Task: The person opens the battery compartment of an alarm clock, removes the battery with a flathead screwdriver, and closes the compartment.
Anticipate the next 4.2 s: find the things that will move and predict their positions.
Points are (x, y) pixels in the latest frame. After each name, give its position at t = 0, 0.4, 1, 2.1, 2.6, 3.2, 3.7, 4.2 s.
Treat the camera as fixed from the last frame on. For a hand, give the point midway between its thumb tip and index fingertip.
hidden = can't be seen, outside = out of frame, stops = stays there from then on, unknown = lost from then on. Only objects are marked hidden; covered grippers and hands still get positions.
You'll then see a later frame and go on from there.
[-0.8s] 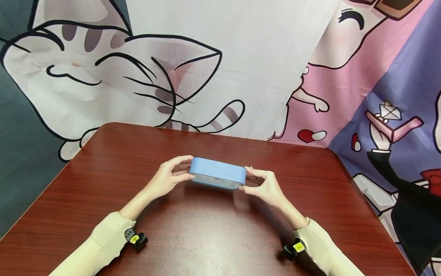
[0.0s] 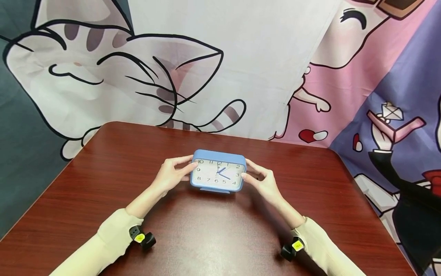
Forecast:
left hand: (196, 161) (196, 161) (196, 162) (199, 170) stops
right hand: (243, 167) (244, 166) (242, 167) (239, 175) stops

